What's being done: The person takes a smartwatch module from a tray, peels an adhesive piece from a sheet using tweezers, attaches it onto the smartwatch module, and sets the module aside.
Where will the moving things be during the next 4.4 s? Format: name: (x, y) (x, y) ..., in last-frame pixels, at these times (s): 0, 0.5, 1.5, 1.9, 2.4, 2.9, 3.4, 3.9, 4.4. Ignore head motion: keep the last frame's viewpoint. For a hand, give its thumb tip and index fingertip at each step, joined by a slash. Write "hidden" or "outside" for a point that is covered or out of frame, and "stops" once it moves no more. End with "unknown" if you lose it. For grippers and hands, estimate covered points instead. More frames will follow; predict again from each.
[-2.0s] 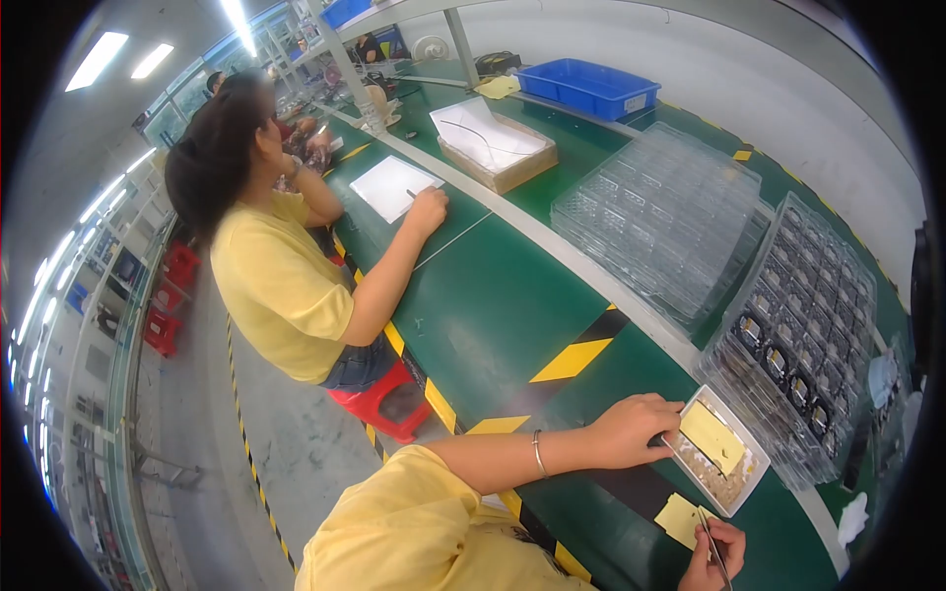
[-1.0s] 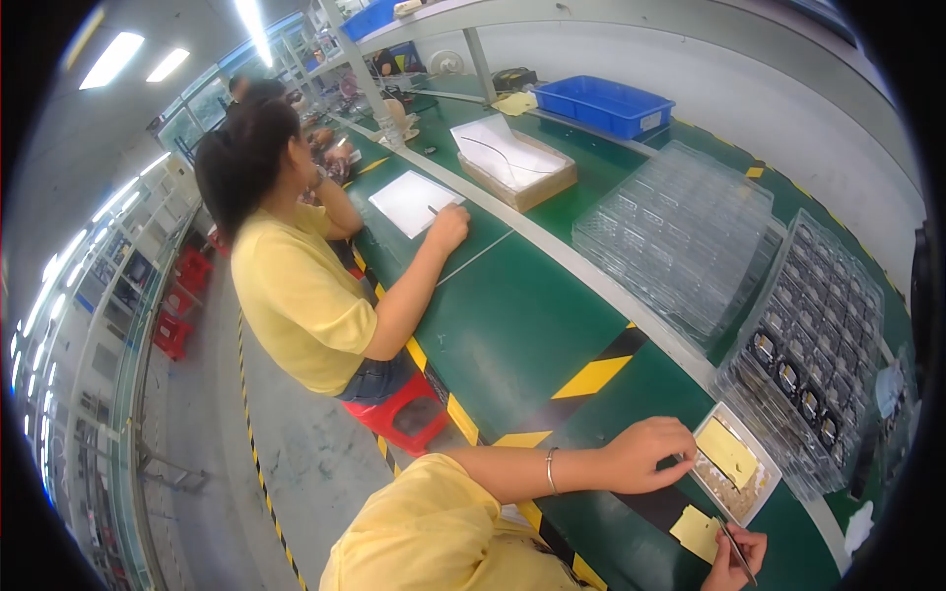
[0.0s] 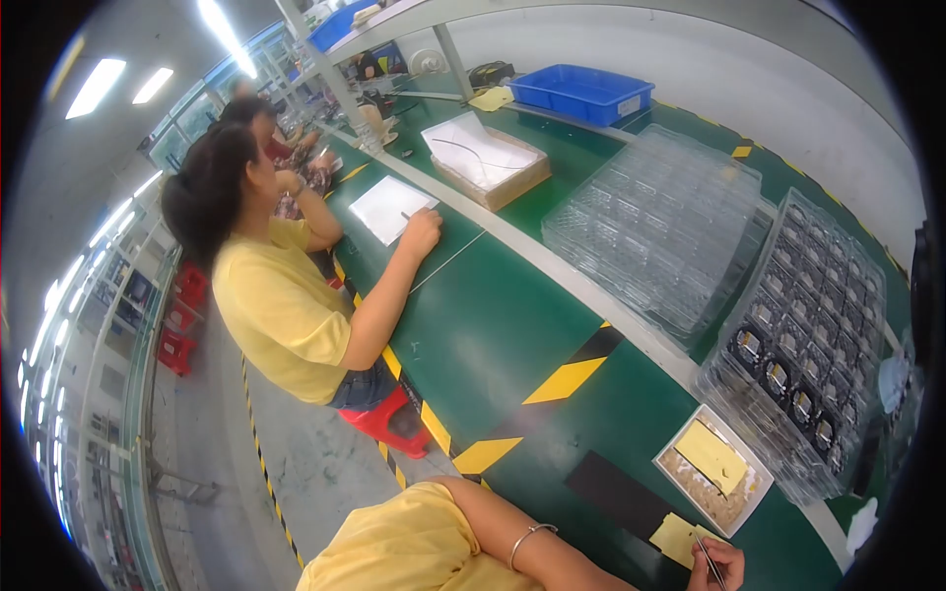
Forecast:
metal tweezers: (709, 563) (717, 559) (711, 559) (709, 558) (705, 562) (707, 569) (701, 581) (699, 583) (693, 576)
right hand: (699, 557)/(710, 551) (708, 553)/(716, 549) (699, 562)/(712, 552) (700, 558)/(711, 553) (697, 558)/(705, 557) (691, 562)/(704, 556) (683, 572)/(695, 564) stops

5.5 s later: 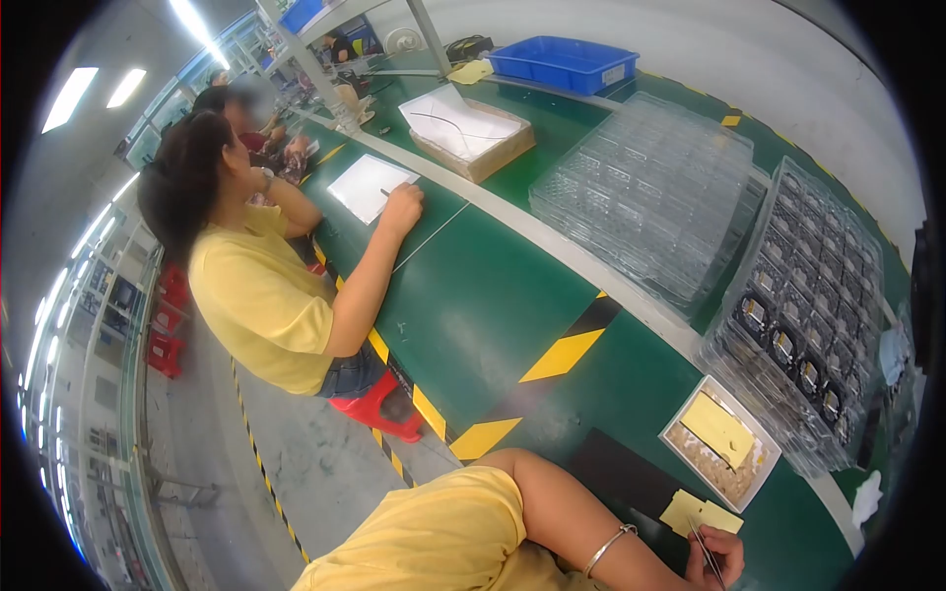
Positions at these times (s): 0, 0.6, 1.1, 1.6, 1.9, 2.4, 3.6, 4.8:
right hand: (696, 548)/(707, 540) (698, 549)/(711, 539) (686, 550)/(697, 544) (702, 546)/(710, 544) (711, 537)/(721, 535) (717, 536)/(724, 536) unknown

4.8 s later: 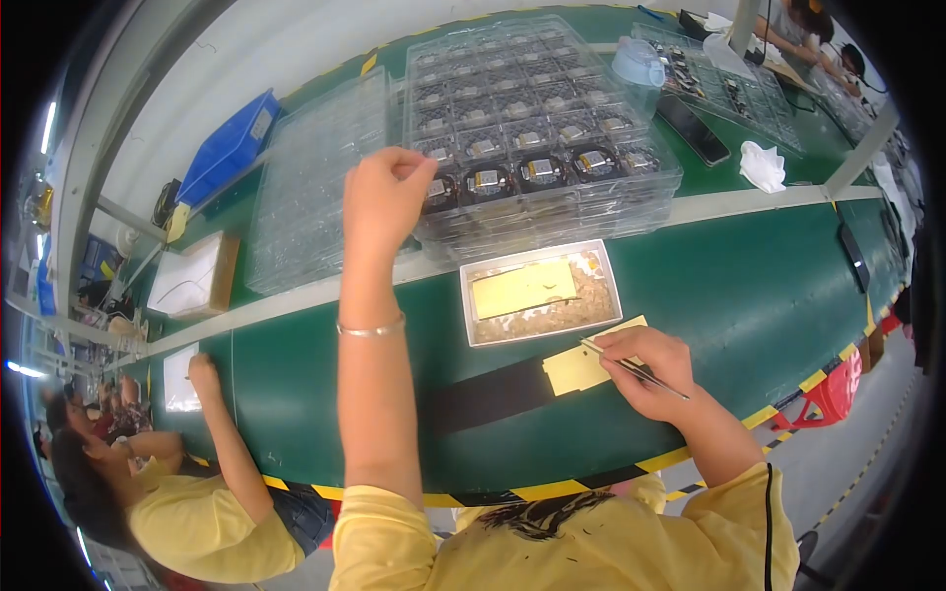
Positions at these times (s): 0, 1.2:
left hand: (435, 168)/(419, 164) (438, 193)/(410, 173)

